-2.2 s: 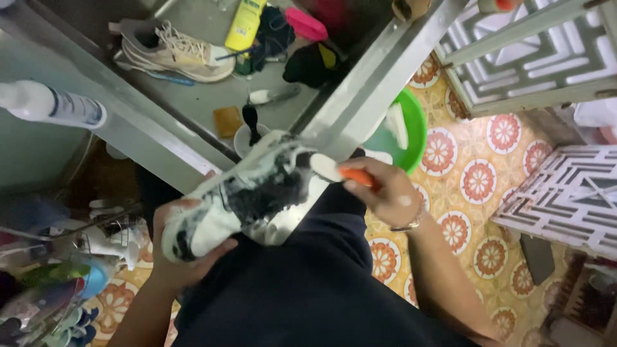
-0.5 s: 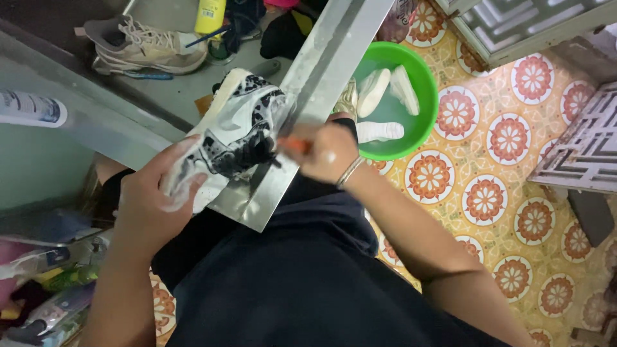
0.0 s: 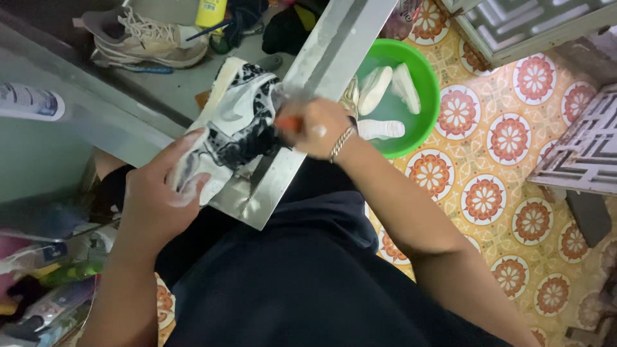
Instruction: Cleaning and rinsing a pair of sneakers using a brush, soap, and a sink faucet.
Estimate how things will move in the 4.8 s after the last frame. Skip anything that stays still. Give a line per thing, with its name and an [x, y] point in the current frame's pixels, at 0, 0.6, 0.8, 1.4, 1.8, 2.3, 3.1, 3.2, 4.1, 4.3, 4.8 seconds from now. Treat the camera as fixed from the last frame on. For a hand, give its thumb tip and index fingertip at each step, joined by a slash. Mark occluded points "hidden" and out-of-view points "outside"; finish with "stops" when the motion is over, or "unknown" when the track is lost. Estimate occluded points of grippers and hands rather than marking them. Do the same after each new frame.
black and white sneaker: [229, 127] [234, 126] [232, 129] [235, 124] [244, 129] [249, 123] [216, 144] [219, 148] [214, 155] [183, 175] [194, 177]
orange and white scrub brush: [285, 121] [288, 116] [289, 135] [280, 141] [298, 141] [306, 126] [300, 109] [266, 126] [266, 119] [240, 95] [242, 92]
left hand: [209, 177]/[200, 136] [208, 178]/[198, 136] [206, 176]/[196, 136] [207, 174]/[197, 133] [210, 173]/[200, 133] [211, 169]/[205, 127] [219, 189]/[201, 172] [231, 197]/[206, 180] [184, 162]/[182, 167] [171, 183]/[172, 189] [178, 176]/[200, 190]
right hand: [286, 131]/[283, 122] [285, 131]/[290, 120] [286, 150]/[288, 140] [285, 152]/[291, 141] [297, 157]/[294, 146] [296, 139]/[302, 130] [294, 121]/[299, 108] [253, 141]/[260, 127] [258, 150]/[260, 117] [244, 115]/[239, 85] [250, 125]/[250, 119]

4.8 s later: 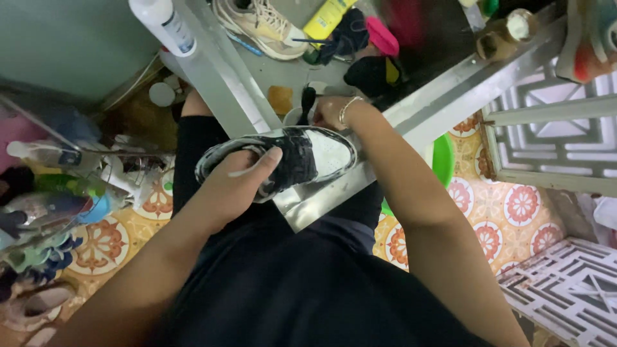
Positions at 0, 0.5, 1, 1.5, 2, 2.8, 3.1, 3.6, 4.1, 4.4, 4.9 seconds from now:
black and white sneaker: [284, 159] [284, 161] [326, 124] [326, 121] [330, 124] [334, 124] [338, 127] [340, 128] [342, 127] stops
orange and white scrub brush: [341, 104] [339, 102] [358, 151] [352, 158] [332, 168] [363, 149] [362, 154] [374, 152] [341, 181] [343, 183] [333, 176]
left hand: [276, 152]/[279, 172] [281, 168]/[294, 167] [316, 124]/[335, 132] [305, 121]/[326, 123] [305, 119]/[333, 124] [312, 117]/[340, 122] [316, 120]/[345, 125] [316, 124]/[350, 131] [317, 124]/[351, 131] [316, 124]/[346, 130] [321, 133]/[342, 138]
right hand: [316, 130]/[316, 124] [354, 109]/[343, 95] [351, 162]/[358, 152] [340, 171]/[349, 158] [331, 173]/[341, 155] [354, 156]/[361, 140] [356, 161]/[365, 145] [356, 176]/[365, 163] [338, 192]/[345, 179] [341, 194]/[351, 182] [331, 174]/[344, 158]

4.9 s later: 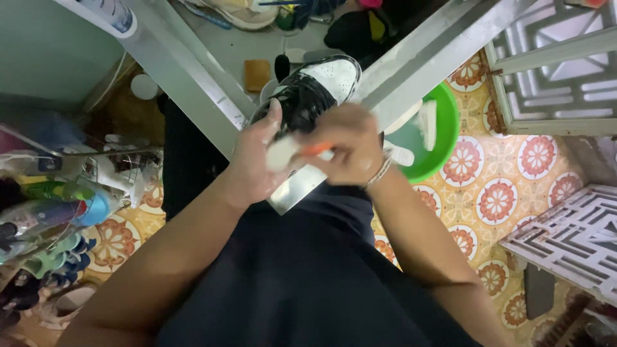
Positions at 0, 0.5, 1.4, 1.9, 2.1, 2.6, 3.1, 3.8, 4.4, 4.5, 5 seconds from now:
black and white sneaker: [307, 98] [305, 98] [304, 96] [302, 95] [310, 103] [314, 114] [310, 143] [310, 136] [294, 114] [295, 116] [290, 123]
orange and white scrub brush: [301, 151] [327, 119] [321, 126] [332, 112] [300, 153] [389, 78] outside outside [378, 136] [372, 131] [354, 116]
left hand: [277, 106]/[307, 108] [248, 94]/[290, 121] [210, 88]/[316, 104] [214, 87]/[319, 103] [221, 96]/[311, 110] [271, 100]/[322, 107] [294, 133]/[300, 139] [313, 145]/[294, 152] [294, 132]/[306, 112] [317, 135]/[311, 108] [327, 129]/[321, 116]
right hand: [298, 150]/[310, 131] [317, 134]/[325, 111] [313, 139]/[325, 117] [315, 142]/[327, 124] [297, 161]/[307, 142] [378, 80]/[392, 72] outside [546, 8]/[532, 13] [374, 144]/[377, 128] [367, 139]/[372, 124] [349, 124]/[358, 113]

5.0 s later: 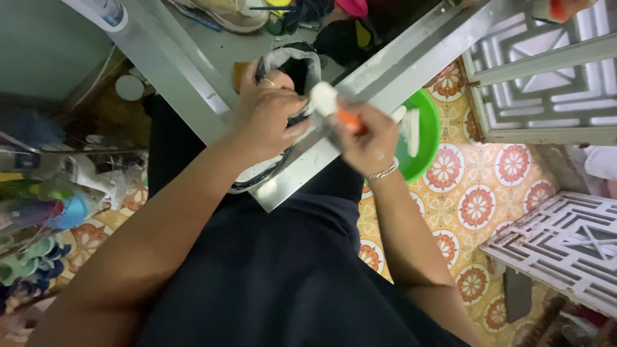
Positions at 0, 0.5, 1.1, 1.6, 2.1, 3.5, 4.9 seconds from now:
black and white sneaker: [275, 116] [276, 115] [276, 113] [280, 116] [280, 114] [280, 120] [297, 97]
orange and white scrub brush: [337, 110] [342, 107] [339, 106] [346, 105] [343, 108] [354, 111] [409, 100]
left hand: [312, 123]/[306, 110] [310, 127]/[303, 113] [310, 123]/[303, 113] [311, 126]/[306, 117] [308, 131]/[304, 117] [314, 110]/[291, 115] [275, 150]/[259, 142]
right hand: [333, 118]/[342, 107] [335, 112]/[344, 102] [333, 115]/[343, 106] [339, 111]/[346, 102] [336, 115]/[344, 107] [353, 122]/[353, 119] [405, 111]/[398, 106]

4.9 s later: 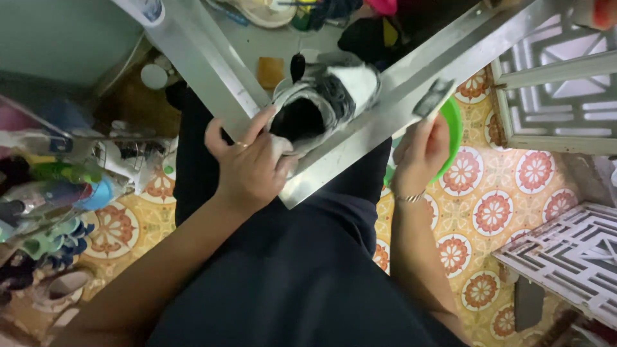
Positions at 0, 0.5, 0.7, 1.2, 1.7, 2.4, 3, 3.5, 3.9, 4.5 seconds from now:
black and white sneaker: [318, 104] [310, 95] [309, 90] [315, 86] [319, 87] [321, 85] [319, 84] [317, 82] [321, 87] [320, 120]
orange and white scrub brush: [431, 108] [344, 143] [327, 158] [324, 159] [371, 128] [379, 130] [346, 137] [346, 137] [340, 145] [358, 124]
left hand: [294, 155]/[279, 148] [313, 156]/[312, 136] [307, 157]/[305, 141] [314, 156]/[315, 144] [317, 153]/[323, 142] [321, 154]/[323, 137] [317, 154]/[310, 143] [311, 162]/[325, 131] [318, 160]/[320, 139] [299, 166]/[297, 123]
right hand: [426, 119]/[419, 114] [336, 150]/[346, 135] [320, 163]/[334, 151] [318, 166]/[330, 149] [365, 131]/[379, 123] [370, 133]/[382, 127] [337, 146]/[350, 126] [337, 143]/[353, 138] [332, 151]/[349, 144] [354, 131]/[363, 121]

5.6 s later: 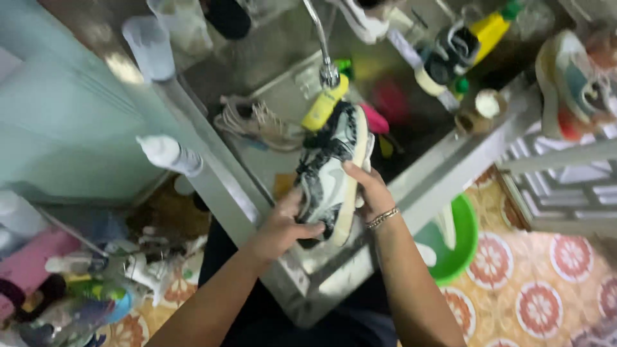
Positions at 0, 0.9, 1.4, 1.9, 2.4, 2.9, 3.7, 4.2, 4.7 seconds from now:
black and white sneaker: [333, 173] [383, 127] [385, 125] [364, 137] [347, 145] [346, 145] [353, 139] [356, 129] [352, 133]
orange and white scrub brush: [367, 162] [409, 121] [409, 118] [394, 121] [369, 123] [377, 117] [394, 117] [397, 114] [390, 115]
chrome flexible faucet sprayer: [329, 72] [329, 72] [329, 72] [329, 72] [342, 73] [343, 74] [342, 79] [340, 83] [341, 85]
left hand: [322, 225]/[318, 183] [317, 67]/[310, 63] [338, 102]/[334, 119] [327, 83]/[338, 85] [341, 88]/[347, 88] [342, 87]/[348, 87] [338, 87]/[349, 85] [337, 88]/[346, 89] [339, 90]/[344, 92]
right hand: [348, 165]/[342, 164] [363, 134]/[416, 116] [364, 133]/[414, 111] [354, 141]/[393, 122] [335, 152]/[370, 123] [340, 144]/[371, 121] [356, 132]/[375, 118] [363, 121]/[374, 121] [362, 126]/[367, 125]

